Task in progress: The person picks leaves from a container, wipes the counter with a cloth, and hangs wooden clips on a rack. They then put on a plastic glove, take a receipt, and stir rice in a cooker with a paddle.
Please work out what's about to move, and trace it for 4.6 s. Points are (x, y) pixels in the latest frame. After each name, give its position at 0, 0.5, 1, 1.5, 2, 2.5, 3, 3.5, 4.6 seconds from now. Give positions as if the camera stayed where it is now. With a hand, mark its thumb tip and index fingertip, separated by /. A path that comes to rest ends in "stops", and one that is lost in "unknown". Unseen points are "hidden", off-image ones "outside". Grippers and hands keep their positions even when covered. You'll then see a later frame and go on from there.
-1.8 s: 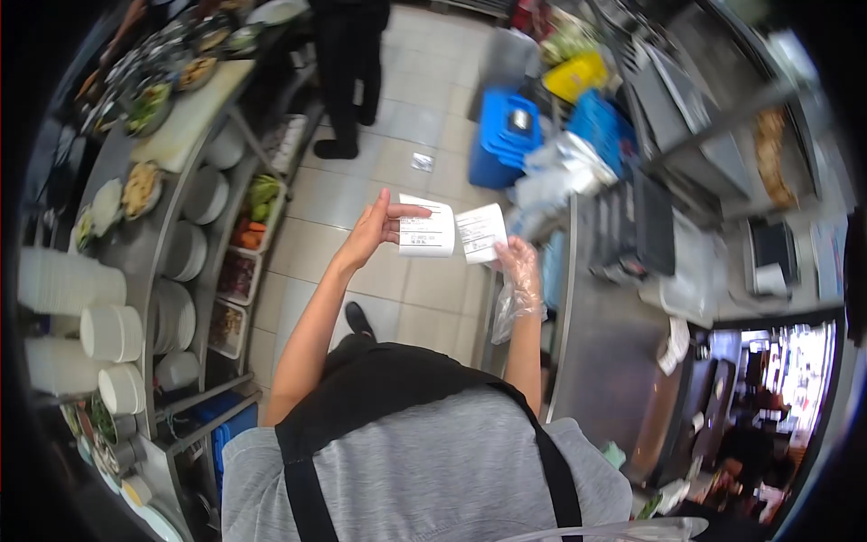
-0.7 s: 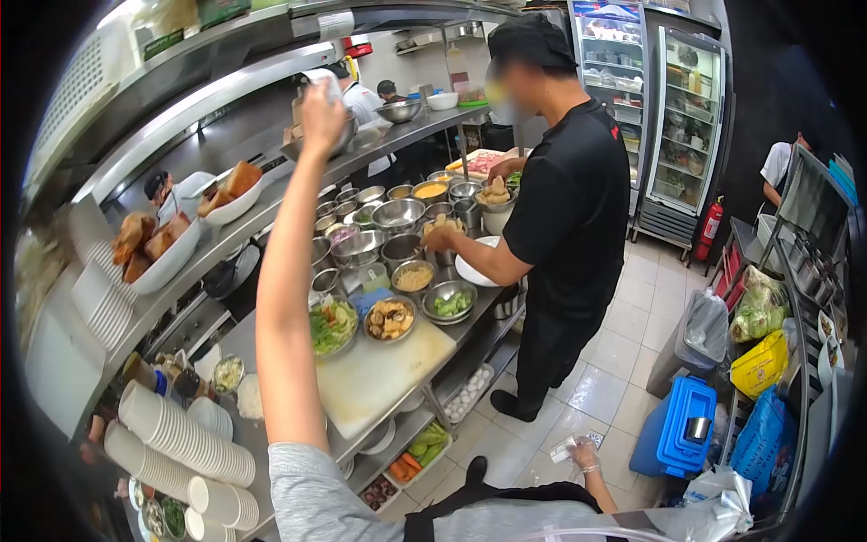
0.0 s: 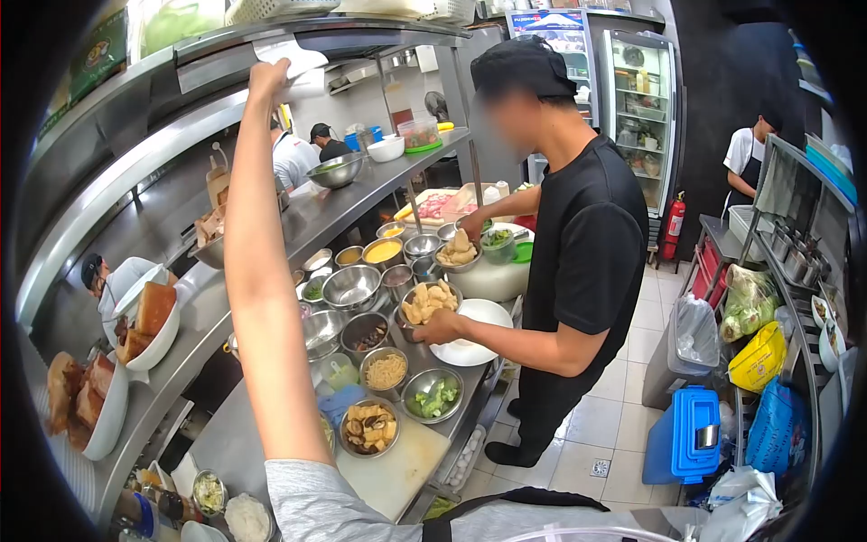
white printed order receipt: (293, 60) (241, 82) hidden hidden hidden hidden hidden hidden hidden
left hand: (286, 59)/(280, 77) (229, 88)/(244, 58) (232, 56)/(221, 39) (656, 537)/(678, 523) unknown
right hand: (590, 512)/(597, 511) (593, 515)/(600, 513) outside outside unknown

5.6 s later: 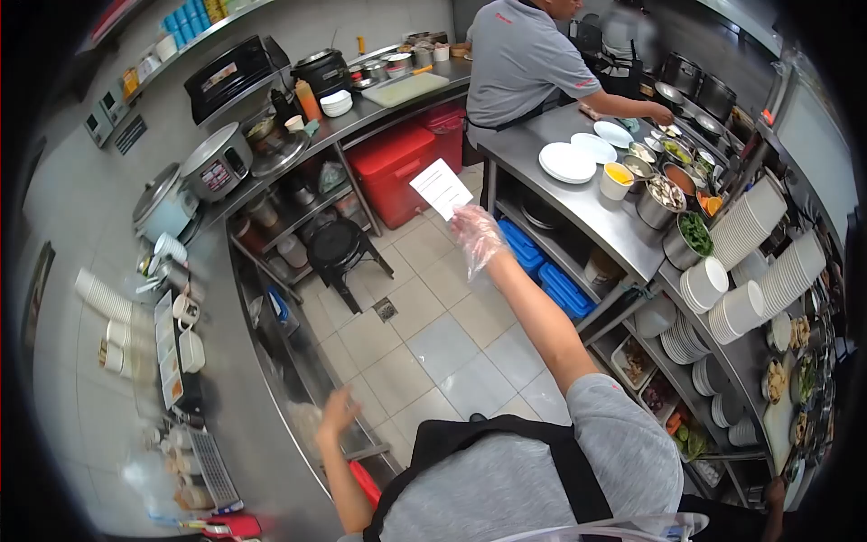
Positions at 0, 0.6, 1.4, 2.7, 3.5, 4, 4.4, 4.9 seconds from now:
white printed order receipt: (440, 188) (386, 126) (360, 80) outside outside hidden hidden hidden
left hand: (359, 407)/(348, 388) (331, 254)/(333, 246) (357, 87)/(362, 79) outside outside (375, 84)/(371, 82) (364, 160)/(355, 163) (295, 205)/(286, 211)
right hand: (456, 208)/(463, 206) (396, 138)/(403, 137) (395, 58)/(394, 62) outside outside outside/(377, 1) (293, 51)/(287, 53) (195, 195)/(188, 200)

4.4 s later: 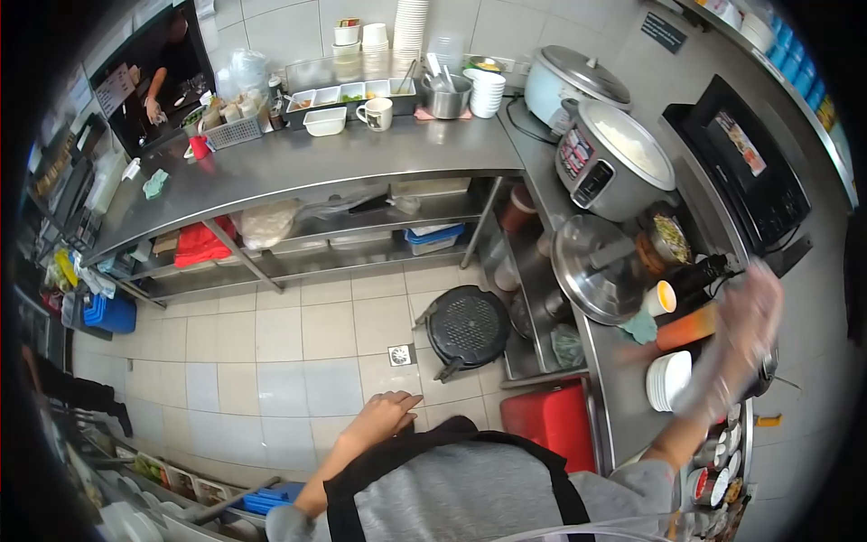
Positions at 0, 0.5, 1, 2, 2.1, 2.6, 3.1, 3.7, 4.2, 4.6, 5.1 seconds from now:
white slotted rice paddle: (433, 68) (433, 68) (435, 69) (461, 34) (492, 21) (623, 123) (646, 143) (626, 128) (617, 128) (668, 176) (658, 176)
left hand: (415, 415)/(421, 397) (371, 272)/(375, 255) (338, 168)/(339, 157) (401, 105)/(410, 98) (410, 98)/(420, 90) (533, 90)/(542, 85) (595, 107)/(599, 96) (590, 106)/(597, 99) (590, 106)/(597, 97) (599, 128)/(605, 116) (597, 132)/(602, 117)
right hand: (754, 292)/(752, 270) (467, 101)/(466, 92) (433, 63)/(440, 63) (472, 18)/(483, 20) (503, 4)/(512, 6) (638, 114)/(643, 113) (635, 132)/(635, 134) (617, 124)/(619, 123) (604, 121)/(609, 123) (656, 171)/(658, 170) (651, 176)/(655, 178)

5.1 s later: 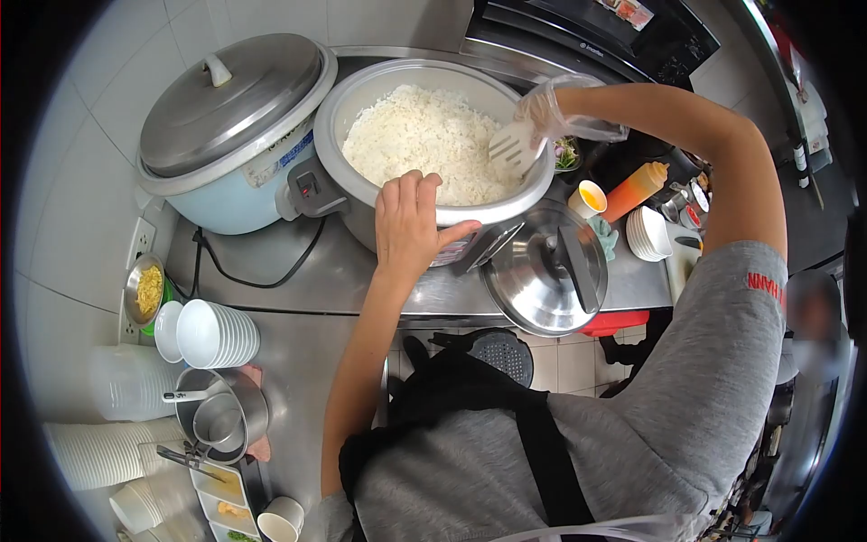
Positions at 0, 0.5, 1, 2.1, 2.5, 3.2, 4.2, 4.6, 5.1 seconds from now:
white slotted rice paddle: (526, 131) (493, 116) (515, 102) (498, 133) (515, 101) (518, 135) (505, 145) (485, 160) (464, 122)
left hand: (475, 225)/(435, 180) (478, 227)/(442, 184) (476, 225)/(438, 203) (471, 227)/(436, 200) (471, 227)/(436, 199) (463, 223)/(427, 199) (363, 158)/(339, 126) (353, 155)/(327, 127) (354, 157)/(335, 130)
right hand: (530, 149)/(522, 136) (491, 129)/(480, 114) (503, 99)/(502, 92) (496, 131)/(496, 128) (522, 111)/(512, 104) (520, 149)/(506, 127) (506, 146)/(498, 131) (472, 161)/(466, 155) (465, 121)/(465, 112)

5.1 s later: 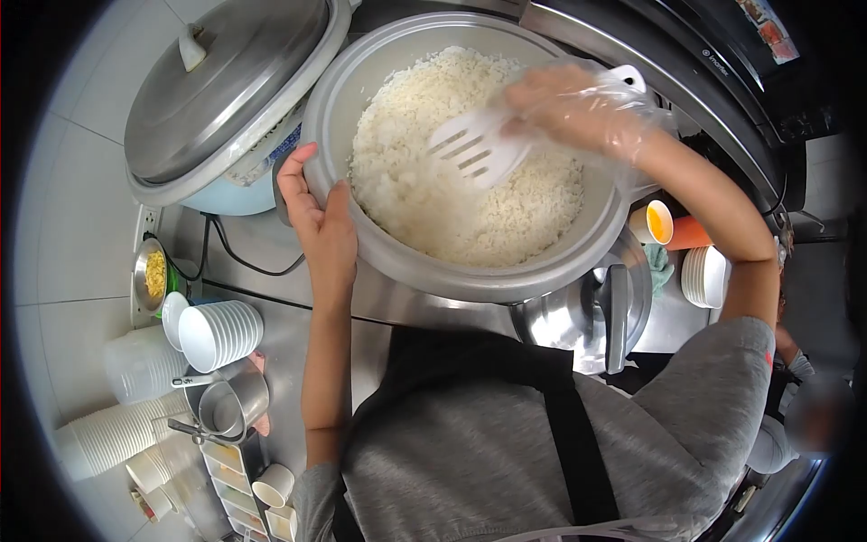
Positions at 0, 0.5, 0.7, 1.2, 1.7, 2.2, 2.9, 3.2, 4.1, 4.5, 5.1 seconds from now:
white slotted rice paddle: (515, 130) (498, 178) (488, 143) (607, 128) (606, 136) (594, 142) (580, 181) (575, 191) (555, 192) (570, 163) (520, 84)
left hand: (342, 184)/(315, 144) (343, 186)/(321, 148) (341, 185)/(319, 148) (489, 298)/(469, 267) (457, 303)/(438, 269) (482, 320)/(451, 280) (486, 323)/(440, 278) stops
right hand: (516, 131)/(519, 114) (471, 182)/(456, 157) (447, 175)/(448, 161) (598, 119)/(599, 117) (614, 126)/(613, 122) (592, 139)/(599, 125) (577, 194)/(571, 158) (561, 212)/(553, 175) (530, 213)/(521, 182) (552, 181)/(552, 152) (499, 109)/(484, 86)

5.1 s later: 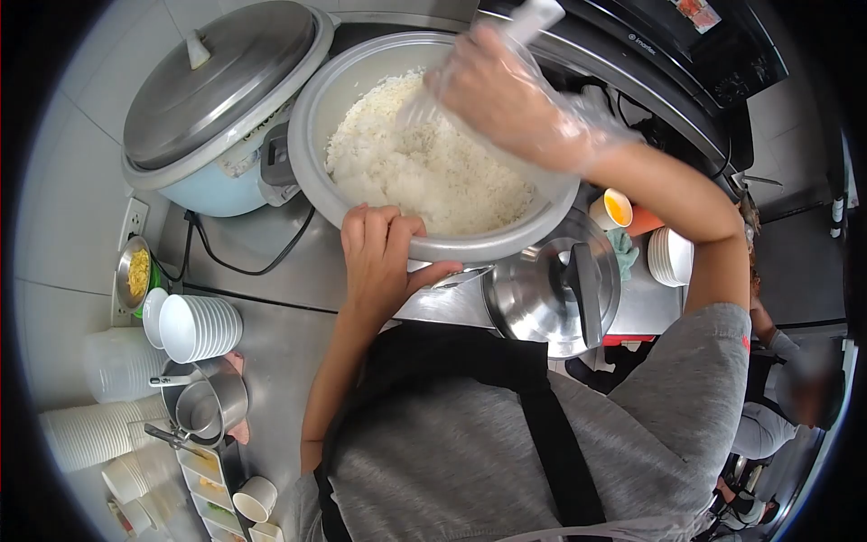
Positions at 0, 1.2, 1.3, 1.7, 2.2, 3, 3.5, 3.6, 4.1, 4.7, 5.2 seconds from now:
white slotted rice paddle: (471, 70) (449, 89) (445, 98) (431, 40) (421, 42) (419, 117) (448, 161) (475, 155) (517, 93) (524, 118) (536, 110)
left hand: (457, 268)/(416, 227) (457, 270)/(416, 233) (457, 271)/(416, 234) (366, 214)/(339, 202) (348, 197)/(333, 203) (348, 192)/(333, 198) (345, 189)/(333, 193) (345, 191)/(332, 195) (456, 267)/(431, 229) (450, 272)/(422, 234) (456, 269)/(424, 233)
right hand: (456, 91)/(444, 73) (441, 89)/(443, 85) (437, 102)/(441, 98) (431, 48)/(431, 45) (417, 47)/(422, 44) (401, 135)/(406, 130) (422, 195)/(430, 190) (445, 183)/(455, 177) (504, 102)/(508, 102) (518, 119)/(515, 117) (524, 110)/(530, 110)

